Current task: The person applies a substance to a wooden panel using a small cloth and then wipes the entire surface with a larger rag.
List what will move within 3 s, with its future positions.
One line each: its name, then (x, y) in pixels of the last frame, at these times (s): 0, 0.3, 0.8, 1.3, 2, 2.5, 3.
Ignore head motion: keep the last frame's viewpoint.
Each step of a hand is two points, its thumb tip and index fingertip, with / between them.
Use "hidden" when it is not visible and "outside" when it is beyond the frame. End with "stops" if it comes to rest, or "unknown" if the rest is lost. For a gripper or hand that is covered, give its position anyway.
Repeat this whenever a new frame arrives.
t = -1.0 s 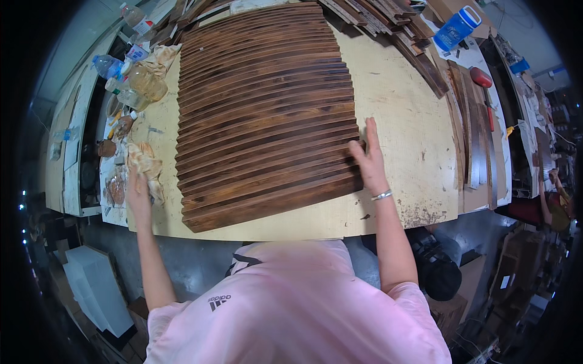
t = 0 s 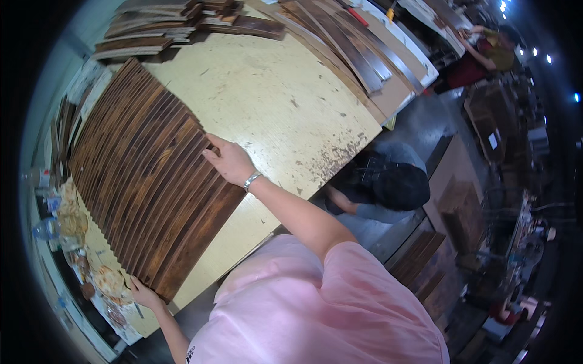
left hand: (132, 276)/(132, 274) (125, 274)/(125, 272) (127, 276)/(129, 275) (134, 272)/(137, 270) (104, 253)/(111, 247) (100, 233)/(105, 231) (157, 265)/(125, 239)
right hand: (206, 153)/(211, 136) (204, 151)/(209, 135) (202, 151)/(207, 135) (195, 111)/(204, 96) (175, 92)/(185, 89) (164, 102)/(180, 92) (184, 240)/(155, 191)

